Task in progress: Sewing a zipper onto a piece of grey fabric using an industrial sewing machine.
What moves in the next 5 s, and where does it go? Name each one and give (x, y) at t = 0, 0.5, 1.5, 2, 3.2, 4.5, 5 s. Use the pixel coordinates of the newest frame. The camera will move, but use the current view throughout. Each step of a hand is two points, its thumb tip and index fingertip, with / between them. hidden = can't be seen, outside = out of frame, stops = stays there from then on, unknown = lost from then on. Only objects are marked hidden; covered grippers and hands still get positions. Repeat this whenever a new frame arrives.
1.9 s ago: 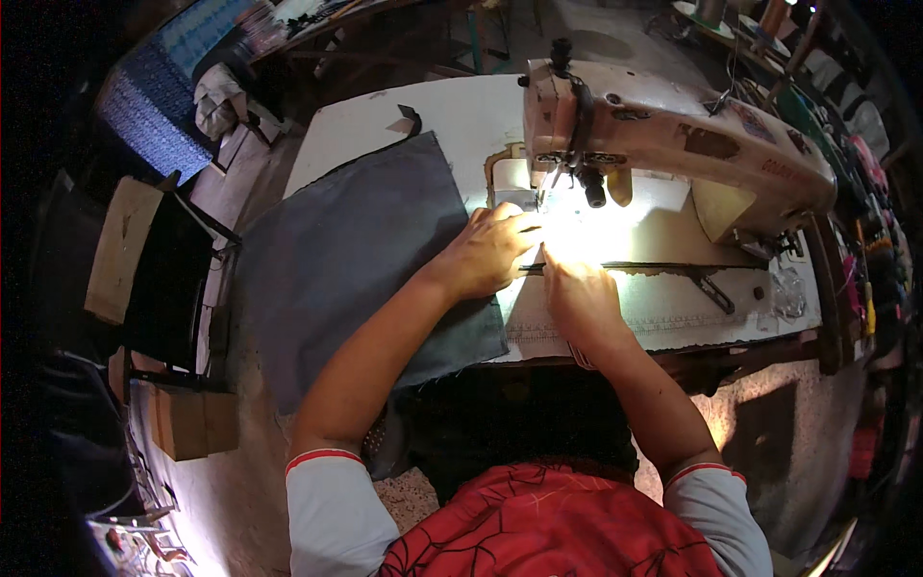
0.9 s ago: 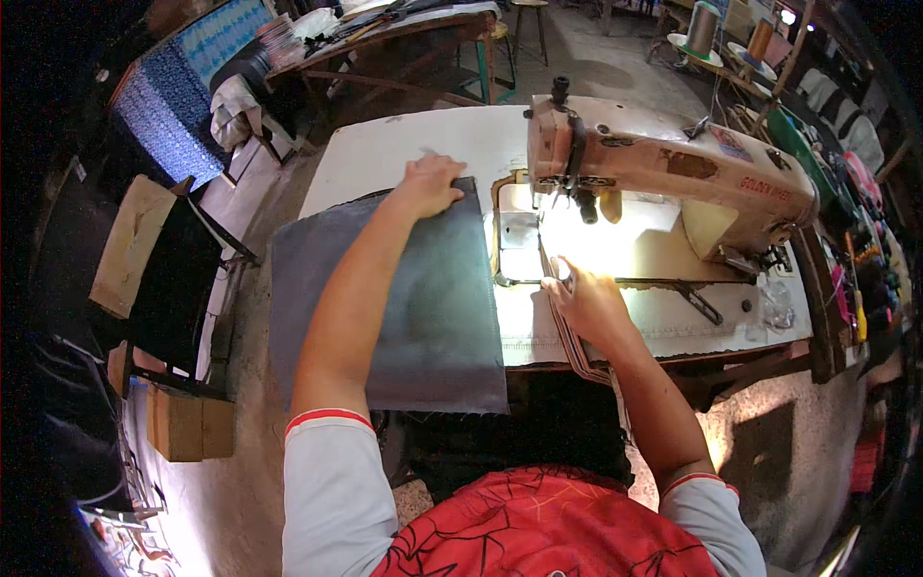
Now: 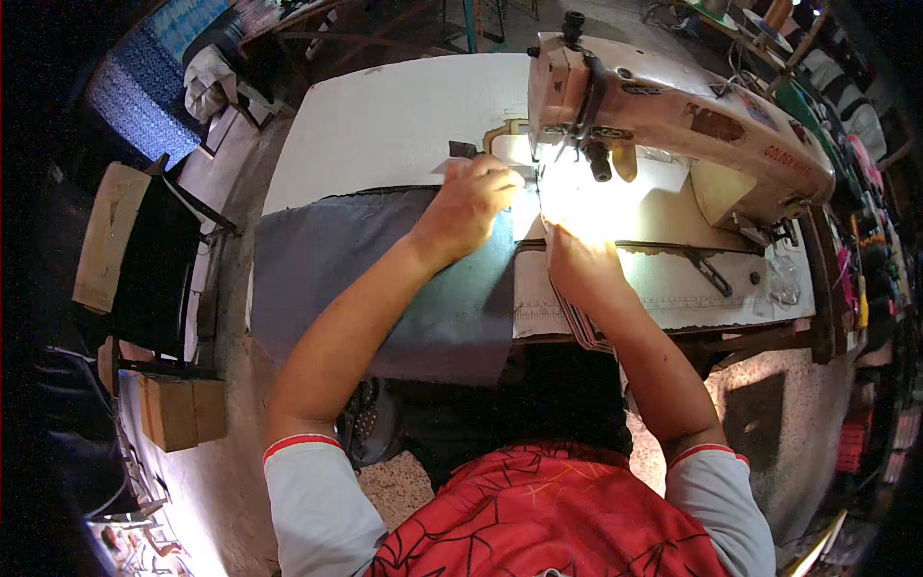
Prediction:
grey fabric panel: (387, 281) (392, 269) (392, 271) (394, 274) (418, 277) (423, 275) (430, 275)
striped zipper tape: (567, 310) (569, 316) (553, 254) (545, 244) (563, 286) (568, 288) (573, 290)
left hand: (500, 206)/(517, 194) (522, 225)/(543, 212) (528, 246)/(551, 237) (499, 212)/(520, 179) (517, 204)/(510, 191) (513, 188)/(515, 183) (531, 190)/(524, 183)
right hand: (555, 228)/(549, 223) (554, 234)/(549, 226) (571, 276)/(558, 241) (558, 270)/(553, 252) (550, 234)/(554, 216) stops

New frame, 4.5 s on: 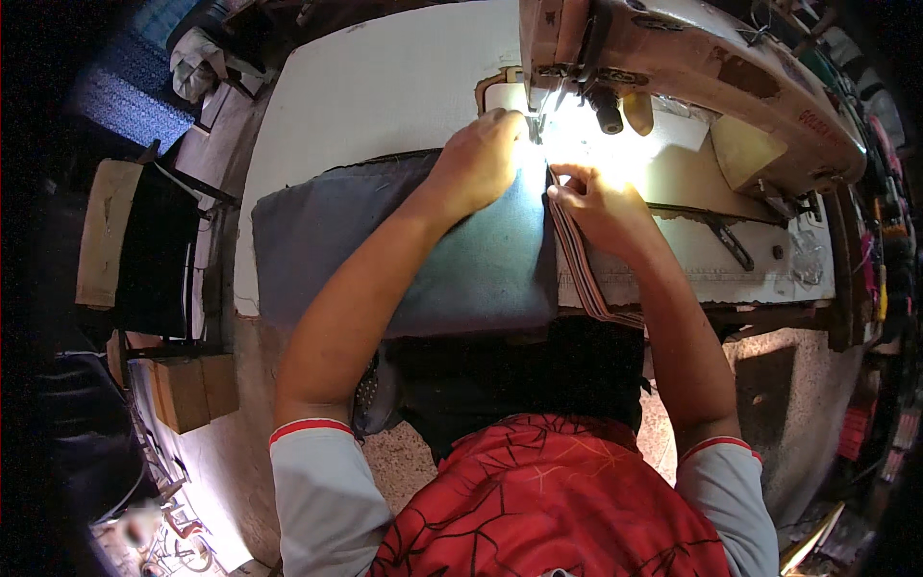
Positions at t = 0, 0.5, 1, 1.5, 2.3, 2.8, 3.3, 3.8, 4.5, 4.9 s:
striped zipper tape: (574, 252) (580, 255) (583, 256) (585, 265) (588, 261) (589, 274) (588, 282) (586, 290) stops
left hand: (511, 141)/(514, 137) (532, 144)/(525, 136) (531, 147)/(524, 137) (533, 143)/(531, 129) (511, 177)/(531, 157) (520, 167)/(532, 153) (526, 161)/(532, 153) (513, 185)/(536, 161) stops
right hand: (549, 192)/(555, 169) (552, 193)/(556, 171) (548, 178)/(557, 162) (548, 177)/(556, 161) (547, 177)/(556, 162) (546, 178)/(551, 160) (543, 179)/(545, 164) (547, 188)/(543, 178) (547, 192)/(548, 185) (544, 196)/(543, 185)

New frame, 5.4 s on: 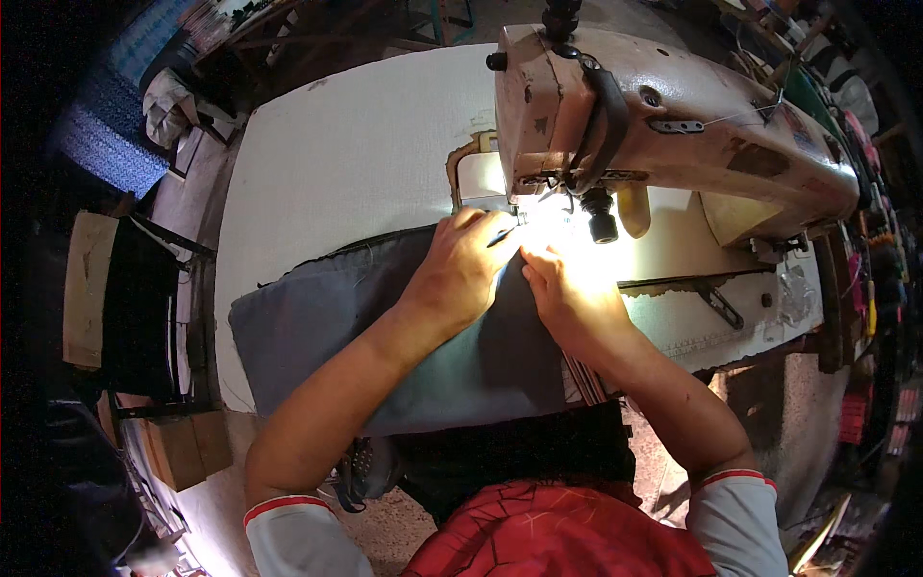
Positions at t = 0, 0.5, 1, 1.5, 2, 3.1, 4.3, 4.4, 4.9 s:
striped zipper tape: (581, 376) (582, 377) (585, 376) (570, 346) (567, 345) (545, 298) (534, 299) stops
left hand: (501, 260)/(519, 237) (497, 260)/(520, 234) (495, 245)/(512, 225) (537, 357)/(532, 303) (515, 389)/(538, 345) (524, 325)/(525, 276) (513, 332)/(523, 278) (515, 324)/(526, 271) (515, 335)/(529, 277)
right hand: (529, 274)/(526, 257) (527, 271)/(524, 253) (530, 267)/(526, 244) (553, 289)/(552, 269) (553, 290)/(552, 261) (552, 308)/(546, 285) (543, 334)/(547, 333) (542, 333)/(546, 332) (552, 341)/(543, 313)

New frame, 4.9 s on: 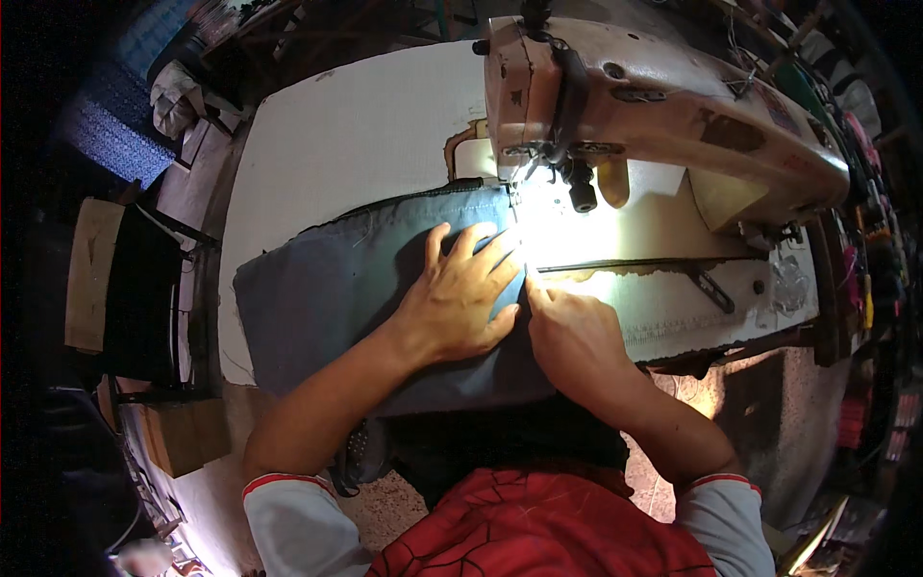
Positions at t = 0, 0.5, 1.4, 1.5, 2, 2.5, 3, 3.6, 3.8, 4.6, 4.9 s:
grey fabric panel: (397, 300) (393, 303) (406, 307) (408, 307) (432, 305) (430, 305) (418, 304) (408, 299) (412, 290) (425, 292) (436, 306)
striped zipper tape: (525, 271) (522, 254) (550, 295) (552, 293) (569, 273) (575, 281) (560, 286) (552, 291) (560, 286) (576, 277) (591, 278)
left hand: (507, 309)/(521, 253) (510, 301)/(515, 245) (529, 299)/(530, 241) (528, 296)/(528, 241) (513, 162)/(509, 141) (510, 185)/(520, 175) (500, 179)/(525, 160) (504, 155)/(513, 147) (505, 150)/(517, 144) (526, 142)/(530, 139) (538, 139)/(532, 145)
right hand: (543, 316)/(534, 288) (541, 309)/(531, 272) (568, 288)/(562, 259) (596, 249)/(589, 231) (597, 169)/(592, 151) (583, 179)/(581, 172) (542, 191)/(530, 182) (688, 290)/(691, 249) (711, 291)/(715, 266) (643, 196)/(641, 181) (623, 161)/(624, 160)

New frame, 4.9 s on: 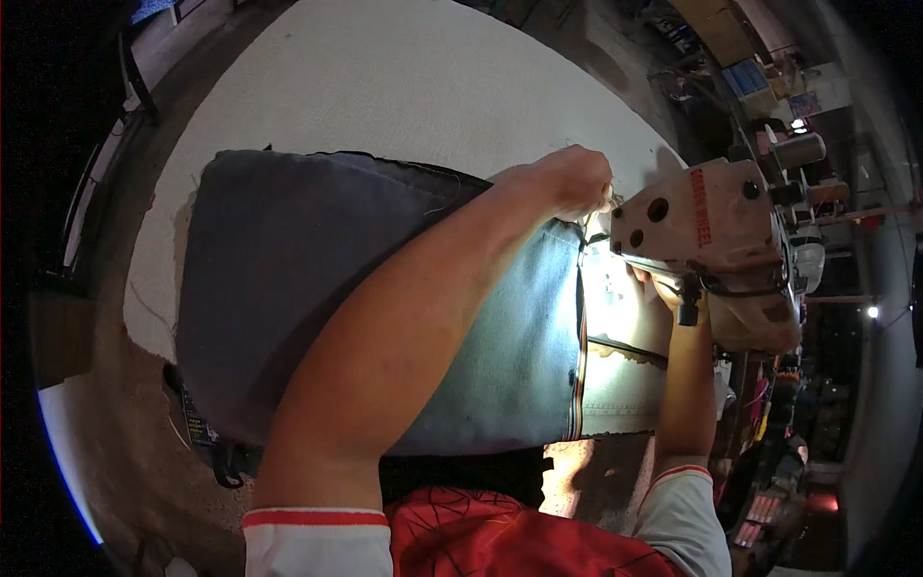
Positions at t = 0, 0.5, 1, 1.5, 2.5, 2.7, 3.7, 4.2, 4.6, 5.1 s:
striped zipper tape: (583, 343) (585, 343) (583, 344) (582, 343) (559, 333) (559, 333) (548, 342) (555, 348) (562, 339) (557, 336)
left hand: (601, 201)/(589, 201) (611, 201)/(589, 199) (612, 198)/(588, 202) (611, 197)/(591, 201) (323, 500)/(319, 503) (294, 543)/(283, 543) (562, 311)/(570, 285) (559, 308)/(567, 284) (554, 306)/(563, 290) (550, 296)/(563, 263)
right hand: (639, 250)/(638, 249) (643, 241)/(643, 237) (641, 237)/(644, 231) (645, 230)/(649, 221) (644, 299)/(655, 285) (636, 277)/(649, 263) (616, 230)/(602, 218) (628, 221)/(609, 221) (595, 231)/(582, 221) (587, 231)/(579, 226)

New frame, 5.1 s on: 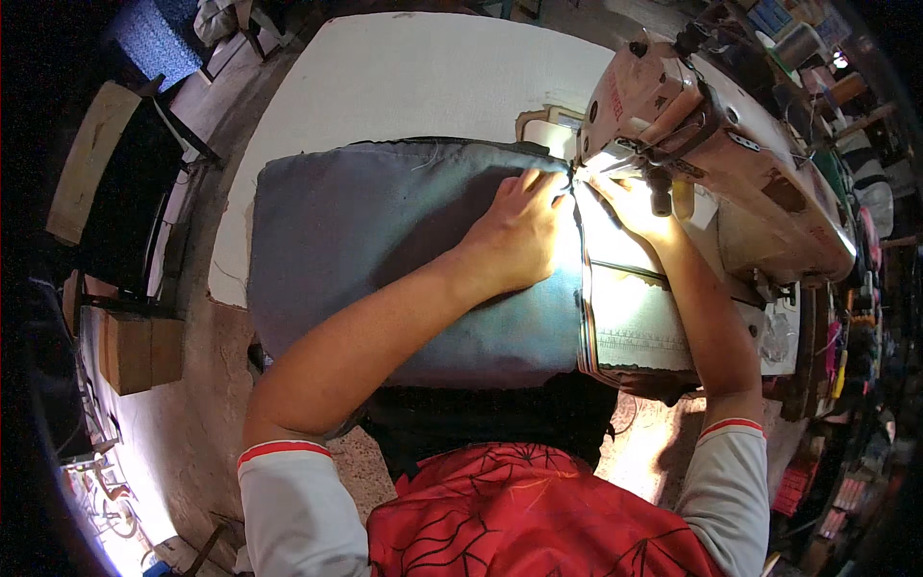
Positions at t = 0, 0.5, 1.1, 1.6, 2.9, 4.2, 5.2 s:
striped zipper tape: (586, 278) (582, 278) (587, 276) (590, 284) (574, 282) stops
left hand: (556, 232)/(563, 201) (554, 232)/(556, 194) (558, 232)/(559, 195) (551, 192)/(567, 175) (552, 171)/(560, 168) (550, 172)/(558, 159) (547, 171)/(552, 165)
right hand: (588, 170)/(584, 169) (594, 176)/(591, 166) (592, 192)/(588, 180) (599, 204)/(593, 189) (720, 292)/(722, 268) (590, 188)/(585, 171) (717, 303)/(732, 281)

